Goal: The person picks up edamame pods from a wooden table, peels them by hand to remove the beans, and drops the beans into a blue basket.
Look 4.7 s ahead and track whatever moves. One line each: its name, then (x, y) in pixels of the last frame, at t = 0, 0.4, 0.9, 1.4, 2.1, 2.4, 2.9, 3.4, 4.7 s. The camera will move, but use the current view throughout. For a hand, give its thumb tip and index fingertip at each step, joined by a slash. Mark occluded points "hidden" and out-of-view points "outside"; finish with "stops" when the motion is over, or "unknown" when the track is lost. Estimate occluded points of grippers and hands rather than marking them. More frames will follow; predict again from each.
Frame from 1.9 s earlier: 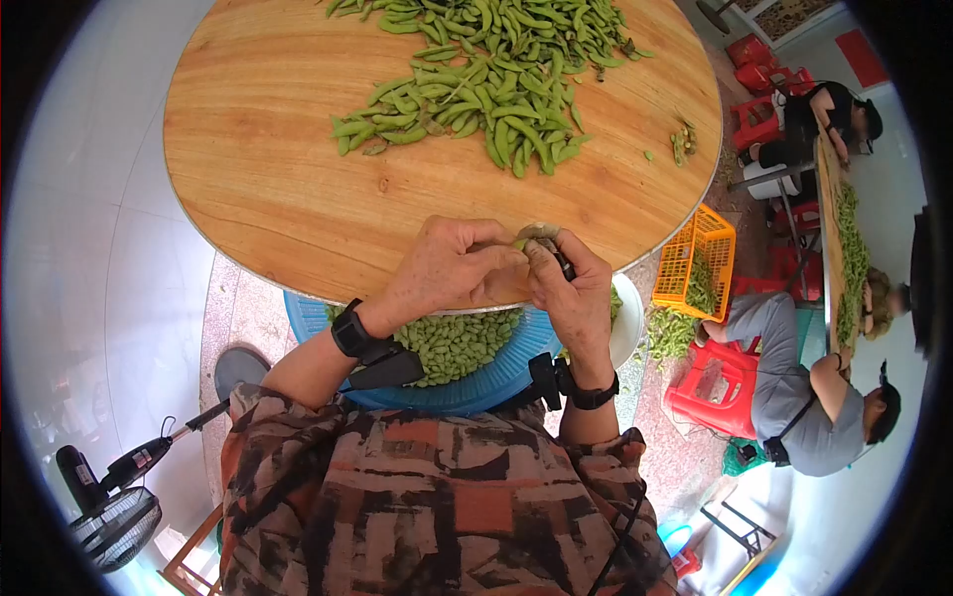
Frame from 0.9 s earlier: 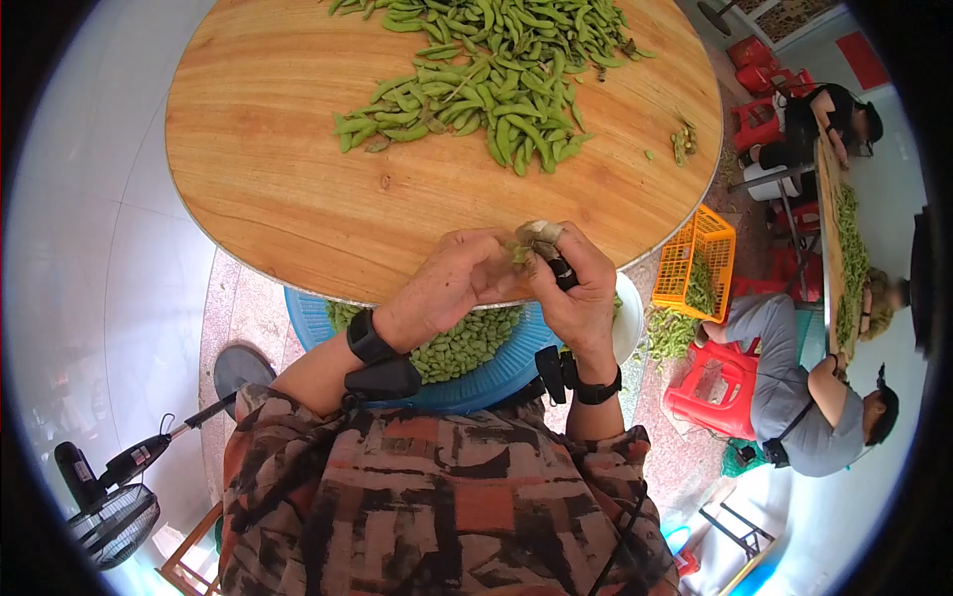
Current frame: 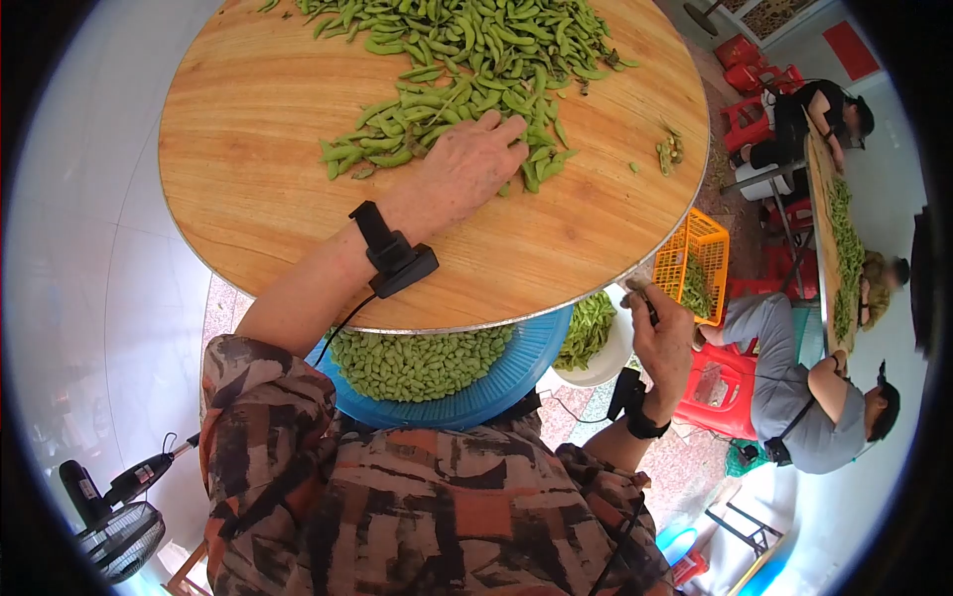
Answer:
green edamame pod: hidden (525, 215) (516, 234) (517, 264) (492, 321) (505, 275) (502, 258) (511, 258) hidden
green edamame pod: hidden hidden (462, 197) (462, 197) (462, 197) (462, 197) (462, 197) (462, 197) (502, 235)
small black peeling tool: (651, 308) (576, 264) (542, 262) (554, 295) (544, 316) (546, 307) (517, 311) (543, 302) (578, 288)
left hand: (493, 164)/(517, 148) (514, 228)/(514, 222) (489, 234)/(489, 230) (494, 258)/(503, 252) (506, 280)/(503, 285) (507, 288)/(500, 286) (501, 264)/(524, 257) (499, 271)/(516, 279) (482, 241)/(483, 227)
right hand: (635, 301)/(632, 285) (551, 252)/(539, 238) (518, 253)/(500, 247) (538, 269)/(525, 275) (518, 321)/(515, 334) (519, 308)/(507, 301) (506, 295)/(508, 266) (520, 281)/(517, 266) (562, 274)/(557, 249)

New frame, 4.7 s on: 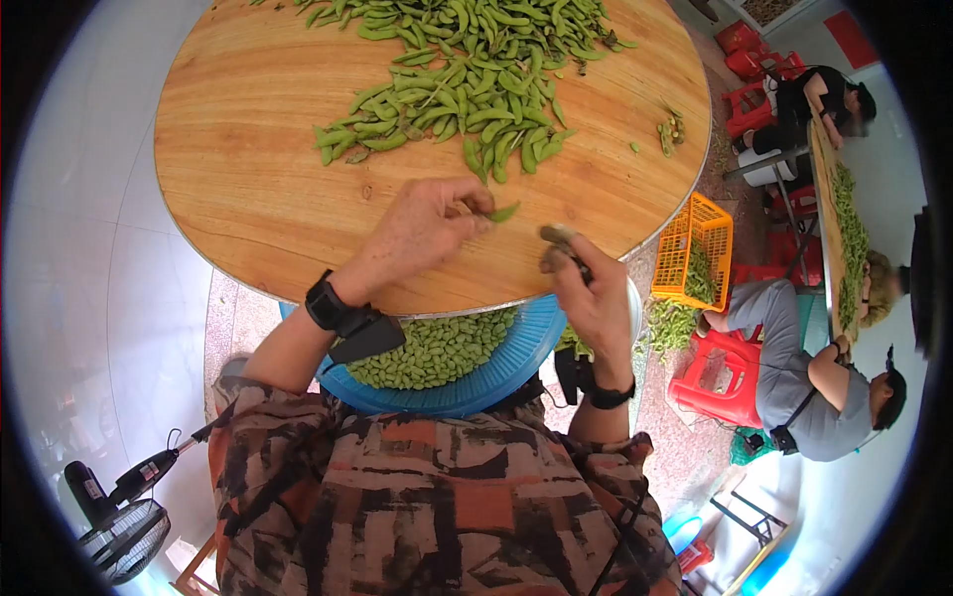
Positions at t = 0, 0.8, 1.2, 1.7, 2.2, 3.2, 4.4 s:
green edamame pod: (499, 215) (512, 240) (508, 242) (514, 240) (631, 286) hidden hidden
small black peeling tool: (579, 268) (556, 257) (559, 259) (552, 270) (669, 301) (566, 257) (559, 272)
left hand: (478, 221)/(480, 207) (510, 255)/(502, 253) (501, 242)/(501, 259) (506, 250)/(512, 252) (446, 183)/(515, 219) (506, 249)/(507, 239) (505, 257)/(504, 277)
right hand: (562, 254)/(556, 228) (524, 249)/(511, 247) (526, 255)/(515, 249) (535, 252)/(531, 229) (652, 294)/(643, 270) (537, 245)/(521, 230) (534, 260)/(529, 244)

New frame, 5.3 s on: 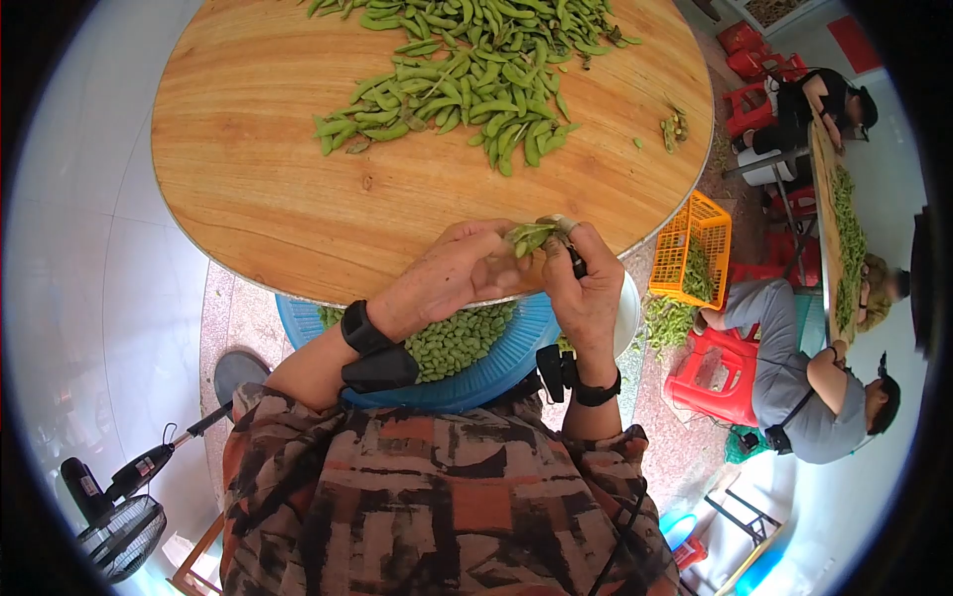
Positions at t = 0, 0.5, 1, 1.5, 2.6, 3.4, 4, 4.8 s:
green edamame pod: (529, 237) (629, 268) hidden hidden hidden hidden hidden hidden
green edamame pod: hidden hidden hidden hidden (514, 203) (519, 219) (524, 231) (660, 272)
small black peeling tool: (575, 261) (661, 290) (655, 286) (647, 287) (563, 242) (551, 238) (558, 261) (671, 294)
left hand: (505, 239)/(528, 240) (493, 341)/(504, 349) (564, 126)/(585, 98) (461, 192)/(482, 178) (497, 214)/(501, 198) (499, 220)/(488, 217) (501, 245)/(522, 210) (476, 318)/(502, 309)
right hand: (554, 247)/(547, 228) (648, 278)/(645, 259) (647, 272)/(646, 251) (640, 278)/(637, 258) (535, 226)/(515, 218) (531, 234)/(511, 225) (530, 256)/(524, 252) (666, 283)/(665, 275)

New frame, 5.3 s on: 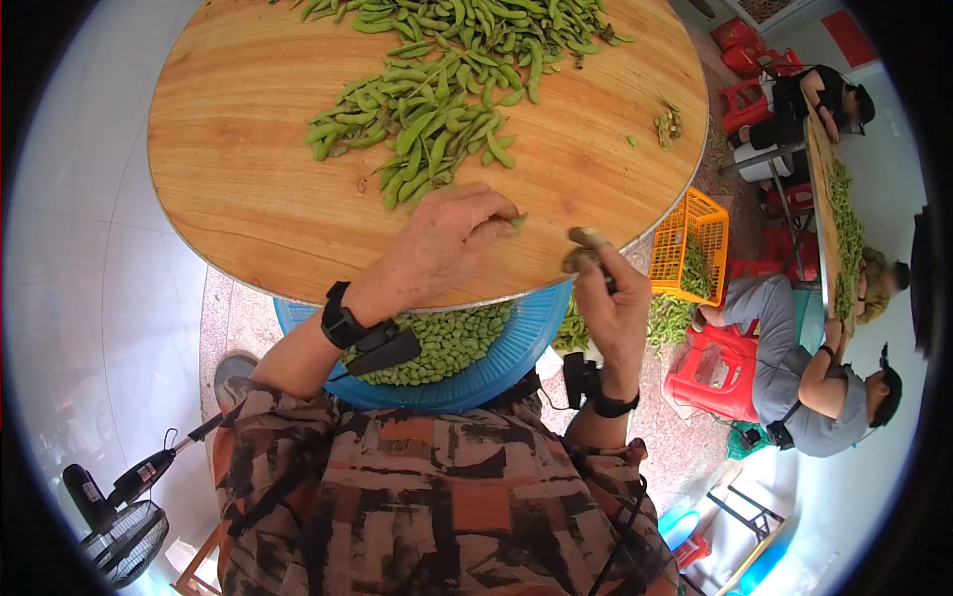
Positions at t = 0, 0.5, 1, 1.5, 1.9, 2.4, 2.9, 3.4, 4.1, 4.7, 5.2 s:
green edamame pod: (514, 222) (520, 240) (520, 255) (512, 257) hidden hidden hidden hidden hidden hidden hidden
green edamame pod: hidden hidden hidden hidden hidden hidden (511, 186) (514, 223) (514, 264) (507, 258) (508, 232)
small black peeling tool: (605, 277) (564, 262) (563, 279) (543, 289) (657, 310) (656, 305) (587, 279) (554, 266) (546, 274) (550, 282) (557, 279)
left hand: (497, 229)/(502, 219) (501, 245)/(496, 244) (521, 246)/(513, 263) (503, 257)/(526, 239) (518, 213)/(534, 189) (500, 150)/(516, 126) (516, 223)/(514, 214) (491, 263)/(499, 234) (500, 282)/(480, 278) (502, 259)/(492, 256) (505, 240)/(526, 236)
right hand: (583, 258)/(577, 234) (533, 251)/(517, 237) (533, 265)/(520, 251) (535, 266)/(528, 247) (646, 303)/(643, 286) (650, 291)/(645, 273) (563, 257)/(552, 238) (530, 252)/(513, 262) (528, 269)/(512, 276) (526, 279)/(521, 275) (518, 264)/(517, 228)

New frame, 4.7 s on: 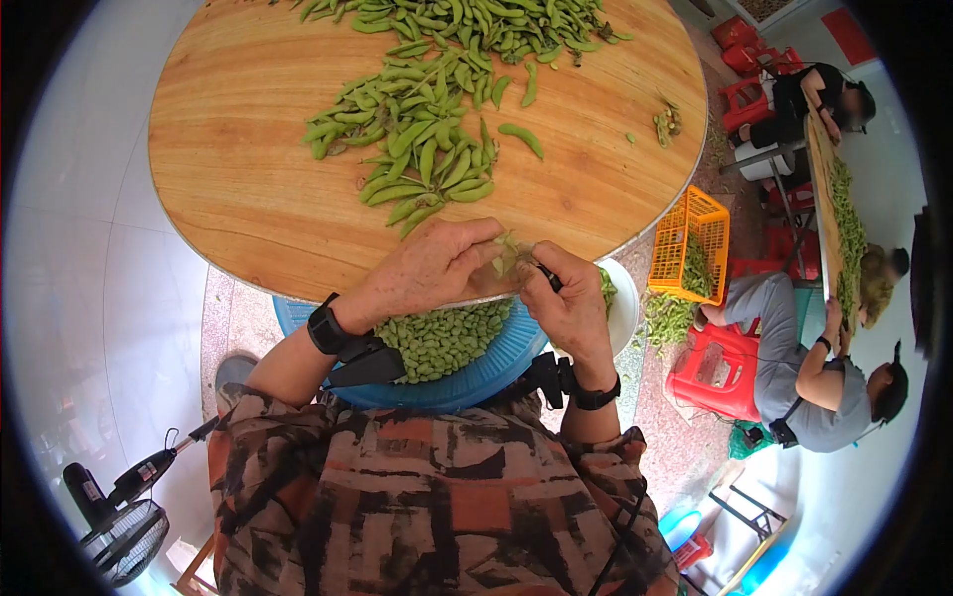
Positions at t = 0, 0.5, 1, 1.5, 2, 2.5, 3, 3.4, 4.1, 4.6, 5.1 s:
green edamame pod: (506, 253) (507, 227) (510, 226) (525, 239) (517, 260) (527, 252) (525, 248) (645, 283) hidden hidden hidden
green edamame pod: hidden hidden hidden hidden hidden hidden hidden hidden (518, 224) (524, 250) (513, 249)
small black peeling tool: (549, 277) (556, 274) (563, 270) (570, 266) (561, 296) (565, 275) (561, 269) (670, 300) (558, 253) (548, 286) (545, 276)
left hand: (501, 254)/(491, 251) (504, 235)/(525, 231) (503, 231)/(527, 234) (506, 236)/(517, 254) (515, 262)/(517, 269) (507, 263)/(507, 274) (495, 260)/(506, 251) (474, 249)/(482, 231) (502, 236)/(493, 227) (505, 252)/(509, 234) (502, 248)/(509, 252)
right hand: (525, 274)/(520, 270) (518, 258)/(516, 223) (520, 258)/(520, 235) (548, 256)/(537, 256) (541, 268)/(539, 245) (538, 264)/(525, 252) (533, 250)/(519, 238) (665, 288)/(667, 274) (531, 241)/(515, 244) (536, 253)/(521, 258) (515, 268)/(516, 274)

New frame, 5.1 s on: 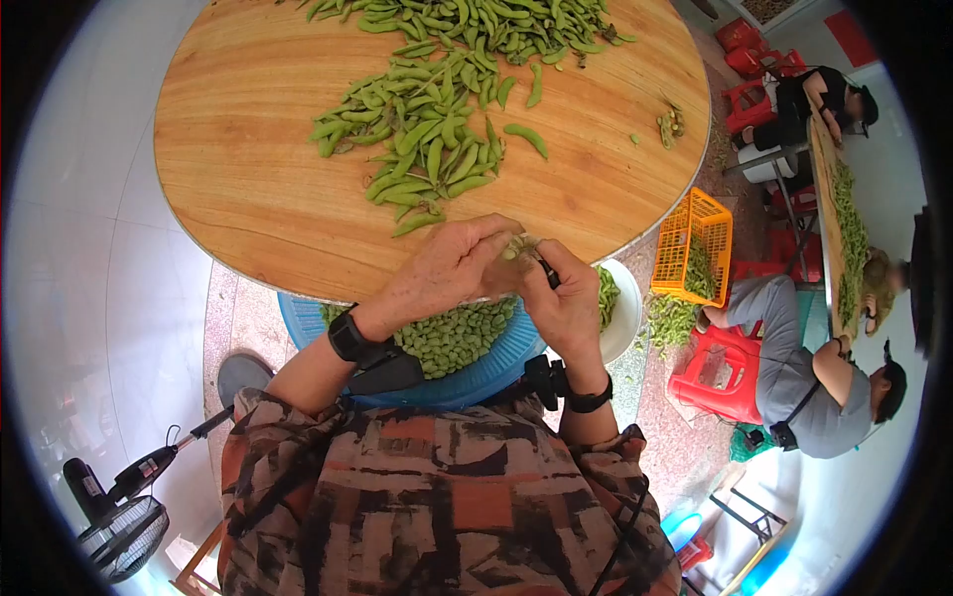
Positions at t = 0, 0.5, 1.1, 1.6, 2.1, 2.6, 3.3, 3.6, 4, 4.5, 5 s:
green edamame pod: hidden hidden hidden (515, 226) (514, 252) (507, 253) (514, 266) (610, 291) hidden hidden hidden
green edamame pod: hidden hidden hidden hidden hidden hidden hidden hidden hidden (525, 231) (524, 256)
small black peeling tool: (549, 274) (560, 271) (635, 286) (558, 249) (561, 264) (529, 291) (557, 289) (641, 311) (621, 283) (568, 257) (570, 266)
left hand: (507, 246)/(513, 250) (492, 256)/(521, 245) (455, 197)/(459, 182) (489, 238)/(487, 237) (505, 270)/(504, 271) (499, 251)/(508, 266) (487, 269)/(517, 260) (491, 323)/(506, 315) (456, 177)/(464, 160) (500, 231)/(498, 228) (522, 273)/(512, 275)
right hand: (520, 266)/(520, 272) (530, 254)/(523, 240) (625, 272)/(621, 250) (527, 238)/(509, 238) (531, 253)/(517, 258) (520, 272)/(516, 258) (533, 276)/(526, 255) (623, 300)/(616, 281) (607, 271)/(605, 247) (538, 243)/(520, 232) (542, 257)/(525, 256)

